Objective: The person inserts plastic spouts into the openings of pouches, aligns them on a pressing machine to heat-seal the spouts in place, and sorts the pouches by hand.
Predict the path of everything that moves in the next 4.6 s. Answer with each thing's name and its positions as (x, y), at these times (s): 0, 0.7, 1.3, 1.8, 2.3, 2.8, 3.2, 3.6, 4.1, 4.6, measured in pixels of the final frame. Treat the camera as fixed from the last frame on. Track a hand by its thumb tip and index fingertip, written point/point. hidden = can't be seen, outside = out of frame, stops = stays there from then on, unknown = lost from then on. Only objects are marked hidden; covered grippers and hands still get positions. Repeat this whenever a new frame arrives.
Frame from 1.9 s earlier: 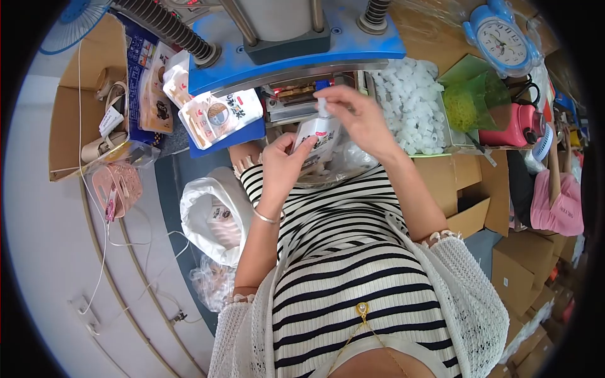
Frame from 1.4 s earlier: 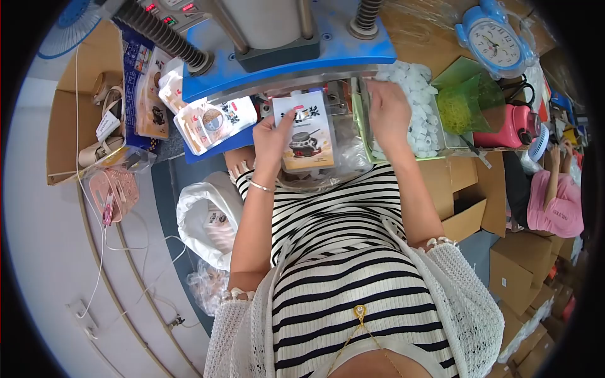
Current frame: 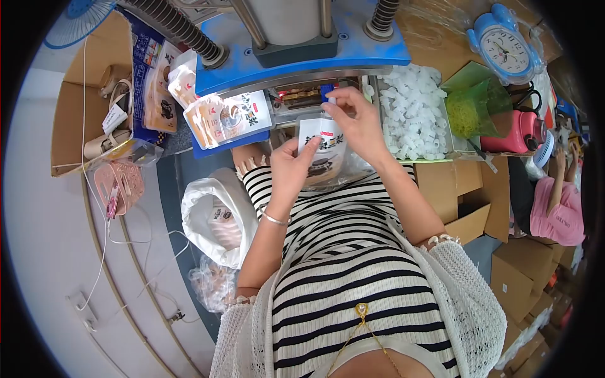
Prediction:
printed pouch: (321, 151) (317, 143) (316, 135) (316, 135) hidden hidden hidden hidden hidden hidden
printed pouch: (234, 117) (234, 117) (234, 117) (287, 143) (350, 164) (346, 151) (316, 125) (416, 160) stops
printed pouch: hidden hidden hidden hidden (233, 116) (233, 116) (233, 116) (233, 116) (237, 124) (253, 135)
white plastic spout: (330, 104) (313, 97) hidden hidden hidden hidden hidden hidden hidden hidden
white plastic spout: hidden hidden hidden (360, 100) (340, 116) (332, 114) (309, 91) hidden hidden hidden
left hand: (317, 141)/(316, 148) (310, 126)/(311, 129) (267, 151)/(261, 135) (275, 147)/(270, 149) (321, 151)/(324, 152) (323, 148)/(322, 147) (300, 119)/(302, 122) (258, 120)/(235, 109) (254, 137)/(251, 130) (267, 148)/(262, 141)
right hand: (323, 111)/(324, 99) (348, 109)/(349, 101) (377, 101)/(378, 93) (360, 119)/(362, 111) (338, 124)/(337, 109) (389, 113)/(387, 104) (384, 107)/(384, 98) (389, 107)/(393, 100) (383, 108)/(385, 97) (386, 107)/(387, 97)

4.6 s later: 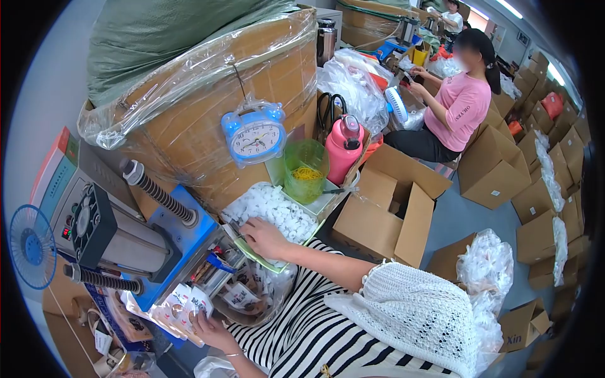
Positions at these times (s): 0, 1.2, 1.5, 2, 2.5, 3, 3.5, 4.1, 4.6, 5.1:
printed pouch: (196, 313) (249, 298) (248, 297) (243, 302) (219, 288) (217, 292) (217, 292) hidden hidden hidden
printed pouch: hidden (179, 310) (179, 310) (179, 310) (179, 310) (197, 313) (225, 294) (229, 285) (243, 293) (243, 293)
white plastic spout: hidden (226, 266) (224, 272) (223, 277) (199, 268) (199, 273) (199, 280) hidden hidden hidden
white plastic spout: hidden hidden hidden hidden hidden (242, 228) (218, 271) (204, 265) (207, 269) (209, 273)
left hand: (210, 316)/(204, 313) (236, 293)/(240, 290) (232, 297)/(235, 292) (236, 301)/(241, 304) (212, 283)/(219, 286) (208, 312)/(195, 308) (222, 302)/(222, 305) (213, 283)/(219, 284) (212, 308)/(195, 305) (208, 314)/(201, 308)
right hand: (249, 237)/(244, 231) (230, 270)/(223, 262) (250, 243)/(247, 234) (256, 239)/(250, 233) (251, 237)/(241, 230) (239, 232)/(236, 224) (215, 269)/(211, 268) (229, 242)/(226, 240) (244, 237)/(243, 230) (247, 240)/(243, 232)

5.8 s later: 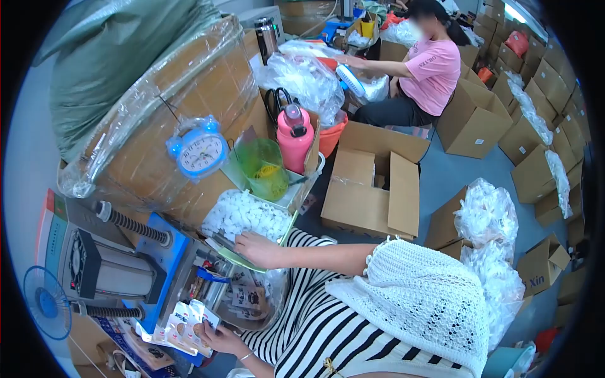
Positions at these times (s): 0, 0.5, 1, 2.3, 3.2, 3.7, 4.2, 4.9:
printed pouch: (202, 324) (203, 323) (203, 323) (193, 329) (239, 302) (252, 307) (239, 304) (216, 299)
right hand: (248, 254)/(239, 249) (251, 258)/(243, 253) (246, 266)/(237, 261) (248, 261)/(237, 256) (223, 281)/(214, 280) (227, 287)/(216, 280) (225, 250)/(215, 242) (225, 240)/(221, 234)

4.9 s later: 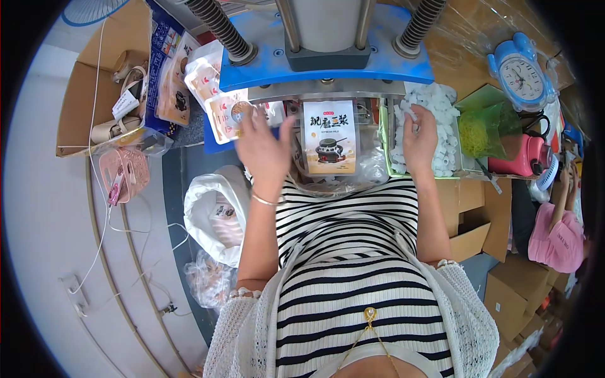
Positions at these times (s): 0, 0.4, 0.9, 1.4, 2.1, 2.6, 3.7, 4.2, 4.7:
printed pouch: (245, 113) (261, 129) (339, 161) (332, 139) (334, 129) hidden hidden hidden hidden
printed pouch: hidden hidden (252, 116) (252, 116) (316, 146) (338, 164) (337, 137) (336, 148) (336, 148)
printed pouch: hidden hidden hidden hidden (254, 115) (254, 115) (254, 115) (262, 125) (282, 140)
white plastic spout: (408, 111) (394, 121) (348, 128) hidden hidden hidden hidden hidden hidden
white plastic spout: hidden hidden hidden hidden (367, 112) (343, 125) hidden hidden hidden
left hand: (288, 120)/(275, 113) (269, 140)/(263, 131) (339, 156)/(337, 157) (324, 121)/(324, 125) (309, 152)/(305, 154) (333, 153)/(332, 159) (318, 129)/(311, 133) (272, 139)/(266, 128) (281, 151)/(275, 150)
right hand: (407, 114)/(410, 106) (398, 121)/(394, 115) (351, 125)/(343, 121) (403, 111)/(399, 101) (365, 115)/(366, 107) (347, 122)/(349, 116) (411, 123)/(407, 113) (406, 116)/(402, 105) (385, 124)/(380, 118)

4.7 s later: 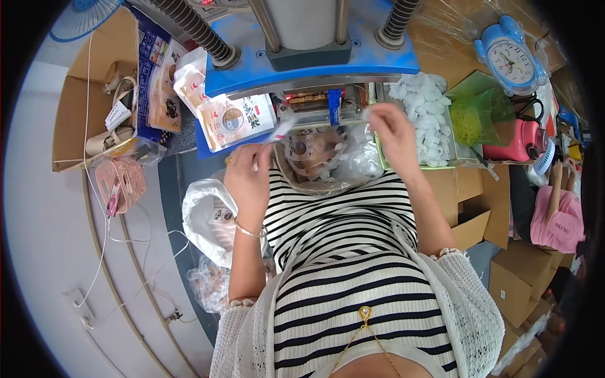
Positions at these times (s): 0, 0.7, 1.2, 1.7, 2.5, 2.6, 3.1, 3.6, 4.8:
printed pouch: (269, 141) (319, 137) (314, 134) (314, 134) hidden hidden hidden hidden hidden
printed pouch: (239, 119) (239, 119) (254, 137) (327, 161) (319, 128) (319, 128) hidden hidden hidden
printed pouch: hidden hidden hidden (238, 117) (255, 126) (256, 134) (328, 151) (320, 134) hidden
printed pouch: hidden hidden hidden hidden hidden hidden (241, 117) (241, 117) (332, 157)
white plastic spout: (365, 115) (315, 95) (315, 104) (316, 114) hidden hidden hidden hidden hidden
white plastic spout: hidden hidden (396, 94) (334, 129) hidden hidden hidden hidden hidden
white plastic spout: hidden hidden hidden hidden (388, 97) (391, 98) (340, 125) (316, 96) hidden
left hand: (272, 151)/(266, 150) (308, 123)/(312, 128) (266, 141)/(258, 143) (325, 153)/(319, 159) (276, 141)/(266, 135) (272, 143)/(265, 137) (322, 151)/(317, 154) (308, 119)/(312, 127) (325, 153)/(322, 154)
right hand: (375, 117)/(369, 111) (380, 109)/(380, 101) (393, 100)/(393, 95) (332, 129)/(328, 122) (391, 100)/(390, 91) (393, 102)/(391, 95) (345, 115)/(337, 112) (388, 101)/(388, 94) (340, 120)/(335, 115)

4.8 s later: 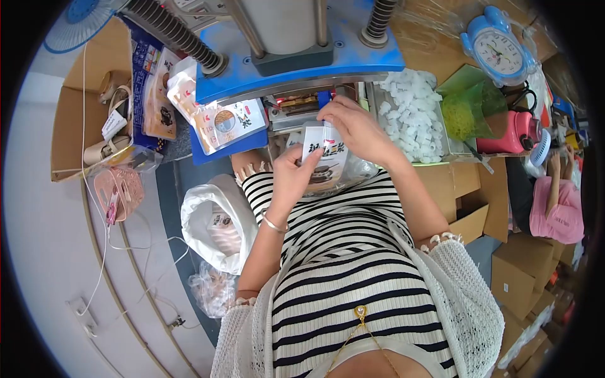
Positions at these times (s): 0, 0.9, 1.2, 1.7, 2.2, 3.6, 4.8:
printed pouch: (323, 158) (310, 134) (310, 134) hidden hidden hidden hidden
printed pouch: (232, 122) (242, 145) (299, 146) (317, 150) (312, 135) hidden hidden
printed pouch: hidden hidden hidden (197, 110) (197, 110) (322, 163) (288, 154)
white plastic spout: hidden (384, 98) (340, 107) (315, 104) hidden hidden hidden
left hand: (317, 155)/(314, 155) (262, 148)/(252, 144) (299, 152)/(293, 154) (308, 133)/(311, 139) (257, 119)/(234, 109) (321, 157)/(320, 160) (267, 142)/(259, 134)
right hand: (330, 121)/(325, 116) (382, 105)/(381, 97) (347, 109)/(340, 96) (349, 113)/(346, 102) (381, 110)/(380, 102) (329, 120)/(327, 113) (361, 135)/(367, 129)

